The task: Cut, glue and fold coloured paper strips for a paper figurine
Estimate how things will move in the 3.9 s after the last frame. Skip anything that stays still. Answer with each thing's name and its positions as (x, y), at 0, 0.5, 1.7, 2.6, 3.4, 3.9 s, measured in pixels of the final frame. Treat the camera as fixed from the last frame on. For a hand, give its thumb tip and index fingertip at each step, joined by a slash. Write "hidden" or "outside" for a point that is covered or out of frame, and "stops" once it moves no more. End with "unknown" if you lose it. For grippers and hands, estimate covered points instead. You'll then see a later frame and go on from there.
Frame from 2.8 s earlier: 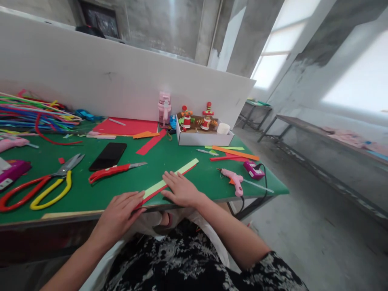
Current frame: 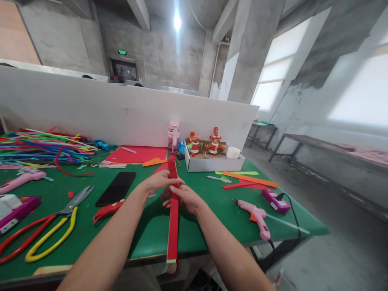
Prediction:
layered red and green paper strips: (174, 210) (179, 211) (168, 224) (163, 242) (164, 232) (169, 222)
left hand: (183, 182)/(182, 184) (172, 163)/(172, 172) (175, 210)/(169, 213) (172, 218)/(166, 230) (165, 226)/(161, 238) (171, 225)/(164, 203)
right hand: (167, 183)/(165, 194) (166, 186)/(164, 203) (170, 192)/(175, 201) (176, 190)/(176, 200) (191, 181)/(189, 190) (188, 185)/(187, 194)

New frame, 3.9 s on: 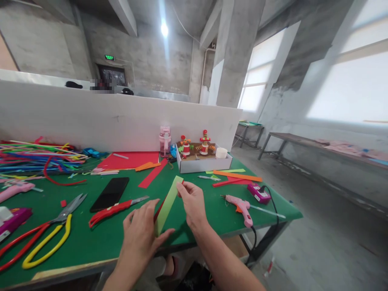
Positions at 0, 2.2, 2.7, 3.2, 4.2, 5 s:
layered red and green paper strips: (162, 217) (151, 232) (169, 211) (168, 213) (168, 216) (167, 219)
red and yellow handled scissors: (60, 219) hidden (159, 223) stops
right hand: (177, 182)/(177, 190) (172, 188)/(177, 196) (174, 193)/(178, 203) (172, 196)/(175, 206) stops

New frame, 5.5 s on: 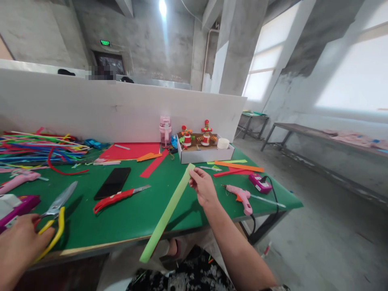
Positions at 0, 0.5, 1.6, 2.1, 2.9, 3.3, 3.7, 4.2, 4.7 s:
layered red and green paper strips: (169, 212) (182, 195) (180, 204) (204, 201) (170, 197) (176, 181) (175, 180) (175, 185) (173, 189)
red and yellow handled scissors: hidden hidden (64, 217) (64, 215) (65, 210) stops
right hand: (187, 170)/(190, 173) (195, 161)/(200, 165) (180, 229)/(168, 229) (209, 203)/(202, 202) (187, 151)/(185, 152) (182, 153)/(178, 159) (180, 153)/(175, 163) (176, 154)/(176, 159) (175, 155)/(175, 157)

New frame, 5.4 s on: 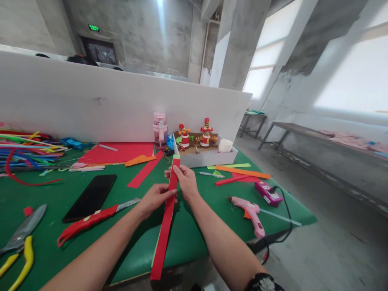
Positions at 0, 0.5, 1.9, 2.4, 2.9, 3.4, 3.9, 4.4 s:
layered red and green paper strips: (168, 212) (167, 215) (179, 183) (168, 192) stops
short wide orange paper piece: (136, 160) (136, 160) (136, 160) (136, 160) (141, 158) (141, 159) (169, 163) (174, 173)
left hand: (181, 189)/(177, 196) (182, 191)/(177, 198) (178, 192)/(173, 201) (156, 184)/(155, 186) (141, 160)/(138, 157) (139, 163)/(135, 161) (167, 163)/(165, 168) (175, 176)/(170, 178)
right hand: (173, 164)/(170, 168) (176, 162)/(173, 166) (195, 155)/(191, 161) (182, 164)/(180, 160) (166, 170)/(165, 183) (165, 171)/(164, 184) (175, 161)/(167, 166) (172, 168)/(175, 170)

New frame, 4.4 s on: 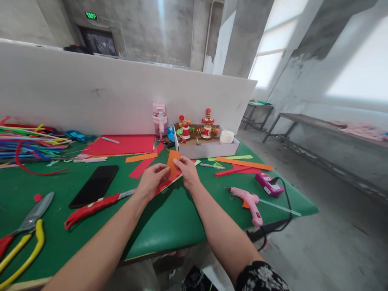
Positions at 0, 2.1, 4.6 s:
short wide orange paper piece: (173, 164) (158, 174) outside
right hand: (171, 159)/(174, 161) (162, 181)/(167, 179) (177, 248)/(181, 246)

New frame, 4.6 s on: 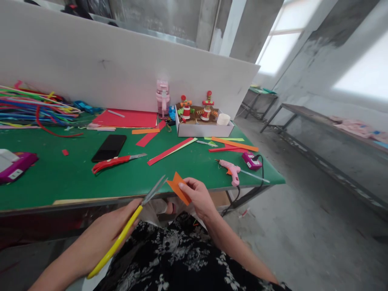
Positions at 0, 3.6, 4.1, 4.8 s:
short wide orange paper piece: (179, 188) (175, 196) stops
right hand: (176, 184)/(179, 186) (172, 194)/(180, 188) stops

